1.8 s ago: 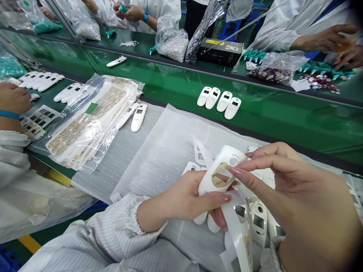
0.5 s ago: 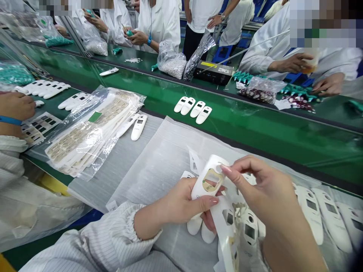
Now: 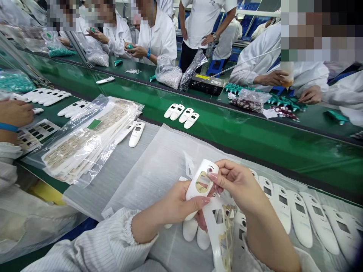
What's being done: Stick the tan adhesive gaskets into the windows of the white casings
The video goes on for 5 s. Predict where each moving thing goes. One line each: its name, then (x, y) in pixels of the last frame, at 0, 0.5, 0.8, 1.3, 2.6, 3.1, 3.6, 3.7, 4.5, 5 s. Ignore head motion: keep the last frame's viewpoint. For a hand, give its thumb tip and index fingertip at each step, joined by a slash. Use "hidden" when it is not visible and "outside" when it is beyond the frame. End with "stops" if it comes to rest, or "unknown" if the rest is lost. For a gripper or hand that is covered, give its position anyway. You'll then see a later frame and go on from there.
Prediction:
white plastic casing: (201, 185) (237, 147) (170, 101) stops
backing sheet of tan gaskets: (219, 225) (213, 221) (217, 227) (206, 228) (199, 205) (198, 206) (198, 202) (198, 202) (199, 198) (199, 196)
tan adhesive gasket: (203, 182) (241, 151) hidden hidden hidden hidden hidden hidden hidden hidden
tan adhesive gasket: hidden hidden hidden hidden (204, 188) (203, 184) stops
left hand: (213, 199)/(216, 204) (202, 175)/(204, 186) (211, 190)/(207, 187) (205, 192)/(205, 172) (201, 185)/(200, 187) (198, 183)/(198, 186) (197, 181)/(198, 183) (198, 181)/(198, 183) (196, 184)/(198, 182) (194, 186)/(198, 181)
right hand: (208, 173)/(210, 174) (250, 153)/(245, 156) (241, 153)/(236, 150) (212, 200)/(207, 169) (213, 183)/(211, 182) (214, 179)/(212, 181) (213, 177)/(211, 175) (213, 176)/(211, 178) (216, 181)/(212, 183) (217, 181)/(213, 182)

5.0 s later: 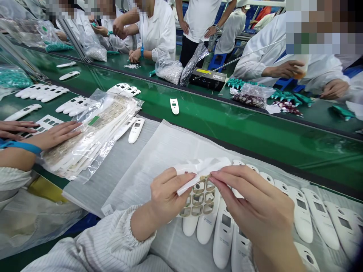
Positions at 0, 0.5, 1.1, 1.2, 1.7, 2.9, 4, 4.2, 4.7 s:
white plastic casing: (242, 171) (242, 171) (242, 171) (242, 171) (242, 171) (237, 185) (207, 185) stops
backing sheet of tan gaskets: (199, 192) (199, 190) (205, 196) (206, 195) (204, 189) (207, 201) (202, 234) stops
tan adhesive gasket: (203, 178) (204, 177) (207, 178) (206, 179) (211, 187) (250, 133) (212, 183) stops
left hand: (194, 182)/(198, 177) (194, 182)/(198, 177) (195, 183)/(197, 172) (193, 181)/(196, 171) (189, 170)/(183, 152) (208, 199)/(204, 167) (214, 204)/(212, 207) (215, 207)/(212, 210) (214, 204)/(212, 208)
right hand: (218, 177)/(214, 178) (216, 177)/(212, 170) (218, 177)/(214, 181) (217, 176)/(214, 182) (219, 190)/(219, 199) (234, 169)/(258, 143) (221, 176)/(226, 183) stops

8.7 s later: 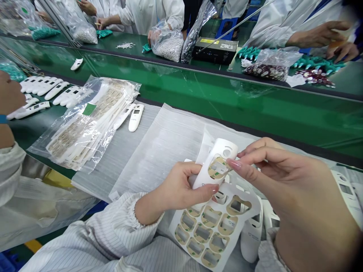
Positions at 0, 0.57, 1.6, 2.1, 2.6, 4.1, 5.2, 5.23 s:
white plastic casing: (214, 168) (215, 168) (214, 168) (214, 171) (236, 138) (211, 69) stops
backing sheet of tan gaskets: (212, 222) (212, 222) (211, 222) (211, 221) (206, 202) (211, 184) (206, 178) (205, 178)
tan adhesive gasket: (218, 168) (218, 167) (217, 167) (217, 165) (246, 135) hidden hidden hidden
tan adhesive gasket: hidden hidden hidden hidden hidden (227, 161) (220, 159) (220, 159)
left hand: (222, 190)/(220, 192) (222, 189)/(221, 194) (222, 189)/(220, 192) (222, 187)/(219, 191) (211, 159)/(212, 171) (200, 165)/(203, 152) (195, 164)/(195, 149) (196, 164)/(196, 150)
right hand: (229, 162)/(237, 167) (230, 161)/(236, 165) (223, 155)/(241, 156) (217, 160)/(221, 154) (255, 129)/(250, 145) (226, 159)/(227, 159) (232, 158)/(232, 159) (232, 158)/(232, 159)

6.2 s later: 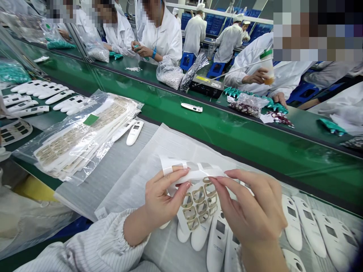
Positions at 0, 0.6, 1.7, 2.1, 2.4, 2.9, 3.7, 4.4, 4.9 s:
white plastic casing: hidden hidden (243, 189) (212, 193) (197, 183) (201, 186) (202, 183) stops
backing sheet of tan gaskets: (196, 196) (208, 210) (199, 204) (207, 215) (206, 232) (204, 240) (203, 236) stops
tan adhesive gasket: (208, 181) (222, 192) (258, 158) (232, 145) (246, 142) (205, 188) (202, 185) stops
left hand: (187, 182)/(192, 172) (189, 178)/(184, 158) (195, 186)/(199, 172) (205, 200)/(209, 186) (206, 199)/(209, 199) (210, 205)/(214, 204) (208, 204)/(215, 204) (208, 203)/(214, 205) (209, 199)/(213, 207)
right hand: (220, 178)/(218, 182) (232, 197)/(240, 202) (247, 178)/(261, 160) (220, 180)/(239, 151) (228, 177)/(255, 155) (215, 183)/(219, 187) (211, 184)/(217, 185) (213, 185)/(217, 183) (210, 183)/(215, 183)

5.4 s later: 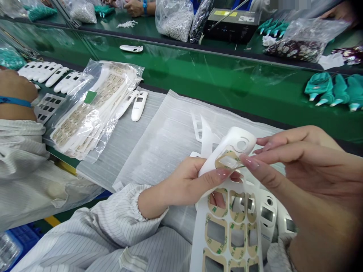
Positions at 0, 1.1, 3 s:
left hand: (236, 168)/(235, 194) (235, 178)/(241, 182) (235, 177)/(230, 186)
right hand: (244, 159)/(256, 160) (245, 156)/(258, 162) (245, 161)/(264, 165)

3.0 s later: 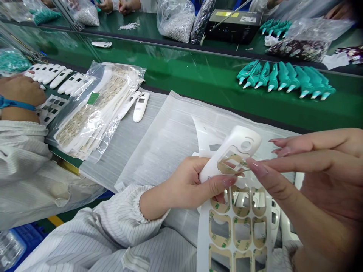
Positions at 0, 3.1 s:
white plastic casing: (229, 159) (222, 162)
left hand: (238, 178)/(232, 187) (222, 161)/(238, 178)
right hand: (248, 162)/(268, 166) (251, 158)/(253, 159)

